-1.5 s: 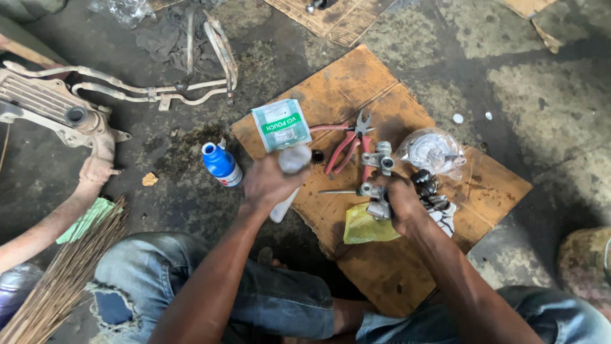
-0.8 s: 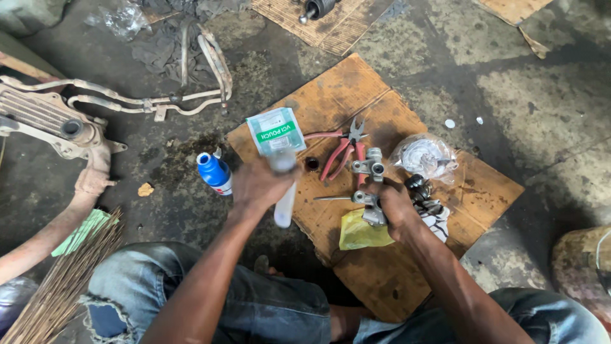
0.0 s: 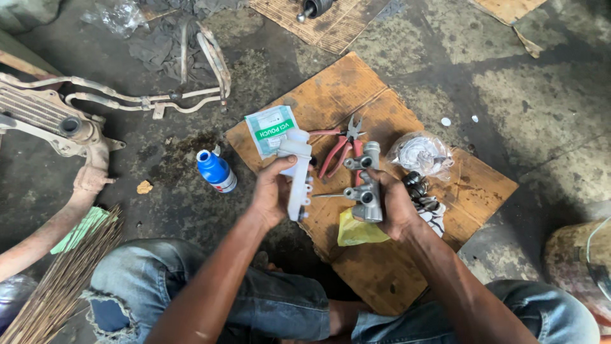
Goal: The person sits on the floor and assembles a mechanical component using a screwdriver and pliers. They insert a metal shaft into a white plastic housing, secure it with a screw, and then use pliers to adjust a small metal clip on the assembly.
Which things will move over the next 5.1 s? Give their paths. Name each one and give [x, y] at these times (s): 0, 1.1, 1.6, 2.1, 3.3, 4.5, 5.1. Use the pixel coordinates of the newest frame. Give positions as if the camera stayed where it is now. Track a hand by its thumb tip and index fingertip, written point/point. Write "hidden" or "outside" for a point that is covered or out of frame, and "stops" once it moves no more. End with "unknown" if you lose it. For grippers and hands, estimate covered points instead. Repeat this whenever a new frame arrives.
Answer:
white plastic reservoir: [297, 170] [311, 183] [310, 192] [313, 194] [276, 175] [278, 169] [278, 171]
silver metal cylinder body: [368, 183] [342, 204] [342, 210] [345, 213] [308, 188] stops
black-and-white striped cloth: [432, 217] [432, 217] [432, 217] [432, 217] [432, 217] [437, 225] [449, 223]
left hand: [292, 158]/[310, 168] [327, 179]/[320, 170] [336, 200]/[345, 200] [337, 203]/[339, 205] [299, 175]/[315, 172] [300, 169]/[314, 165] [299, 171]/[314, 166]
right hand: [372, 170]/[361, 178] [343, 188]/[331, 192] [342, 195]/[331, 194] [343, 200]/[334, 198] [371, 219]/[378, 218] [428, 193]/[433, 188] [391, 198]/[408, 194]

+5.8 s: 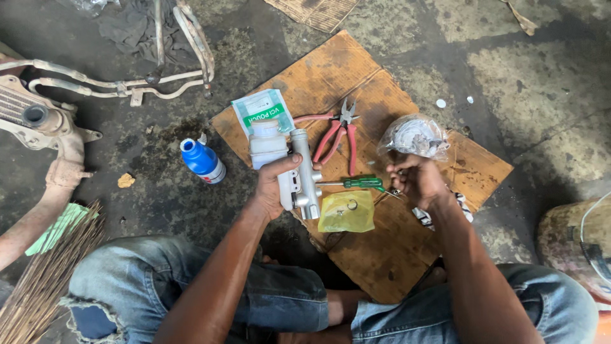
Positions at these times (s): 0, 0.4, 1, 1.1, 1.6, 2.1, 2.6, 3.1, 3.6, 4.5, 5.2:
white plastic reservoir: [272, 159] [271, 157] [272, 159] [273, 158] [294, 174] [297, 175] [278, 161] stops
silver metal cylinder body: [305, 175] [303, 174] [305, 177] [307, 176] [325, 193] [328, 194] [311, 178] stops
left hand: [296, 158]/[311, 155] [296, 155]/[308, 152] [298, 156]/[311, 157] [299, 156]/[313, 157] [321, 182]/[329, 176] [327, 184]/[332, 178] [311, 165]/[319, 166] [314, 166]/[316, 167] [317, 169]/[317, 169] [313, 165]/[318, 170] [307, 162]/[313, 164]
right hand: [401, 162]/[398, 163] [349, 180]/[354, 177] [352, 169]/[354, 171] [354, 167]/[349, 173] [343, 183]/[334, 181] [346, 184]/[333, 184] [326, 186]/[324, 176] [314, 204]/[308, 195] [316, 205]/[311, 193] [316, 205]/[310, 188] [316, 196]/[312, 187]

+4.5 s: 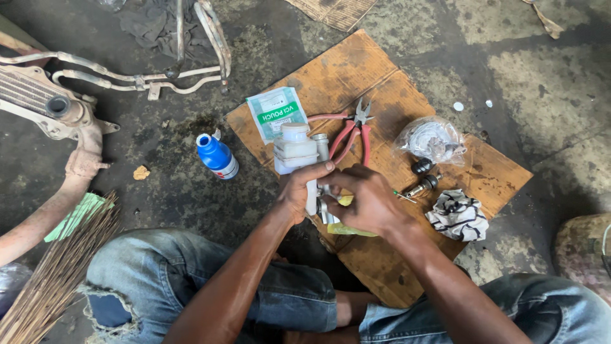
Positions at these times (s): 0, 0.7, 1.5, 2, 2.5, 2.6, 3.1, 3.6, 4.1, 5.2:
silver metal cylinder body: [326, 179] [326, 182] [329, 184] [323, 181] [324, 183] [323, 183] [322, 184] [323, 185] [323, 185] [313, 179]
left hand: [330, 165]/[334, 170] [323, 162]/[329, 163] [322, 176]/[328, 167] [318, 171]/[326, 163] [320, 171]/[328, 170] [320, 170]/[327, 169] [322, 168]/[328, 167] [323, 170]/[330, 167] [324, 169]/[331, 168] [310, 164]/[316, 158]
right hand: [331, 205]/[325, 188] [330, 196]/[327, 187] [315, 208]/[323, 174] [360, 182]/[345, 166] [323, 185]/[319, 174] [320, 186]/[318, 174] [323, 190]/[320, 177] [323, 194]/[321, 177] [324, 195]/[323, 179] [384, 186]/[378, 171]

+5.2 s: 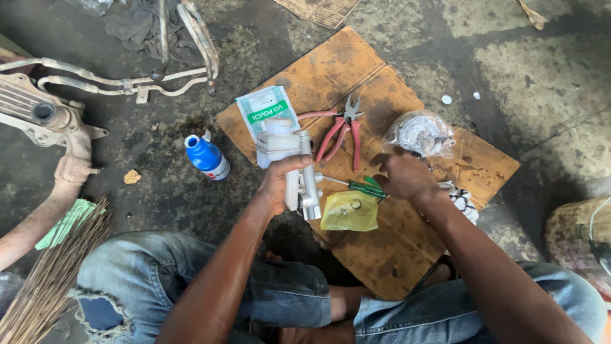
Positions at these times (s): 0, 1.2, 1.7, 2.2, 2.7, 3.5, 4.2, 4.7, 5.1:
white plastic reservoir: [280, 155] [284, 153] [292, 158] [308, 158] [310, 158] [319, 171] [314, 165] [317, 172] [315, 180]
silver metal cylinder body: [307, 176] [309, 178] [310, 189] [306, 200] [306, 202] [318, 148] [305, 204] [320, 145] [323, 151]
short green-handled screwdriver: [376, 183] [336, 177] [330, 184] [331, 196] [330, 195] hidden hidden hidden hidden
left hand: [304, 161]/[311, 155] [309, 157]/[314, 159] [320, 164]/[322, 164] [334, 175]/[313, 153] [336, 173]/[312, 153] [344, 190]/[320, 153] [345, 186]/[317, 157] [346, 195]/[319, 158] [338, 202]/[321, 156]
right hand: [379, 180]/[374, 166] [350, 185]/[344, 173] [341, 190]/[341, 178] [338, 198]/[339, 204] [333, 200]/[331, 196] [325, 207]/[324, 211] [328, 213]/[326, 199] [316, 199]/[314, 191] [325, 200]/[314, 204]

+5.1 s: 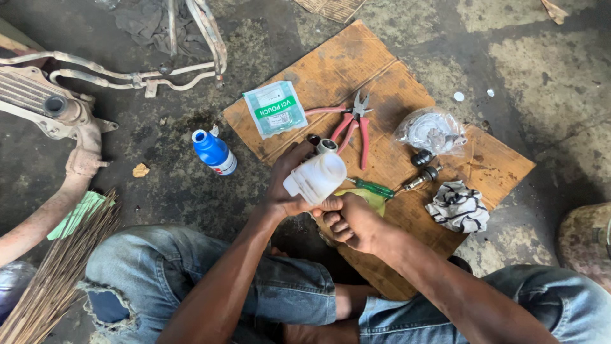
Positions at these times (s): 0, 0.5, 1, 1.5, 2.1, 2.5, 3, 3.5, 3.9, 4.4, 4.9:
white plastic reservoir: [317, 179] [316, 175] [315, 172] [309, 163] [275, 151] [277, 151] [279, 151] [282, 154] [289, 155] [314, 166] [315, 172]
silver metal cylinder body: [327, 149] [324, 147] [317, 146] [306, 207] [306, 171] [306, 173] [308, 174] [309, 179] [310, 186] [306, 208] [314, 147]
left hand: [341, 202]/[324, 154] [343, 202]/[323, 149] [346, 198]/[323, 156] [340, 185]/[322, 155] [288, 146]/[299, 142] [297, 147]/[303, 146] [300, 149]/[305, 152] [305, 150]/[308, 152] [316, 158]/[315, 150] [344, 186]/[314, 155] [343, 197]/[314, 159]
right hand: [327, 198]/[316, 202] [327, 198]/[322, 203] [332, 220]/[331, 208] [326, 223]/[323, 202] [333, 195]/[325, 174] [334, 193]/[333, 186] [333, 192]/[332, 186] [335, 196]/[332, 188] [334, 200]/[330, 188] [334, 201]/[329, 200] [336, 211]/[325, 195]

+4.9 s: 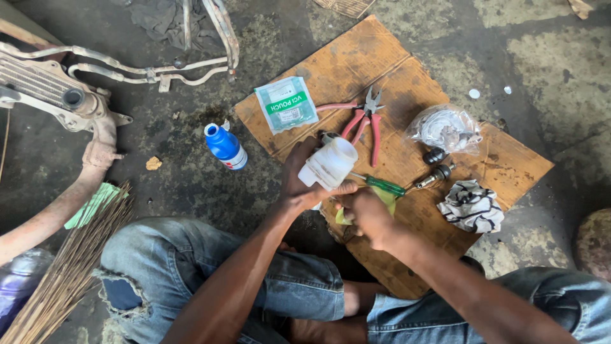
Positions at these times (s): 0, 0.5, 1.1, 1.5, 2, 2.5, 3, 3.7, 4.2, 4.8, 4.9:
white plastic reservoir: [328, 164] [330, 163] [330, 168] [334, 167] [311, 149] [310, 146] [317, 148] [298, 147] [291, 148] [308, 149] [310, 150]
silver metal cylinder body: [328, 140] [333, 138] [341, 136] [343, 139] [325, 184] [319, 185] [321, 190] [324, 171] [323, 170] [330, 178] [328, 179]
short green-handled screwdriver: hidden hidden hidden hidden [351, 189] [339, 189] [339, 188] [355, 187] [361, 169] [349, 174] [347, 172]
left hand: [356, 190]/[328, 152] [357, 190]/[332, 148] [358, 196]/[338, 149] [358, 196]/[340, 147] [336, 157]/[337, 149] [339, 158]/[336, 149] [345, 164]/[333, 148] [310, 141]/[323, 146] [287, 126]/[320, 142] [322, 137]/[334, 152] [328, 141]/[335, 154]
right hand: [349, 203]/[338, 188] [342, 190]/[333, 200] [340, 191]/[342, 200] [336, 203]/[338, 201] [351, 197]/[340, 176] [349, 206]/[341, 185] [344, 188]/[344, 187] [348, 188]/[343, 176] [358, 177]/[354, 164] [354, 180]/[347, 168] [362, 188]/[346, 168]

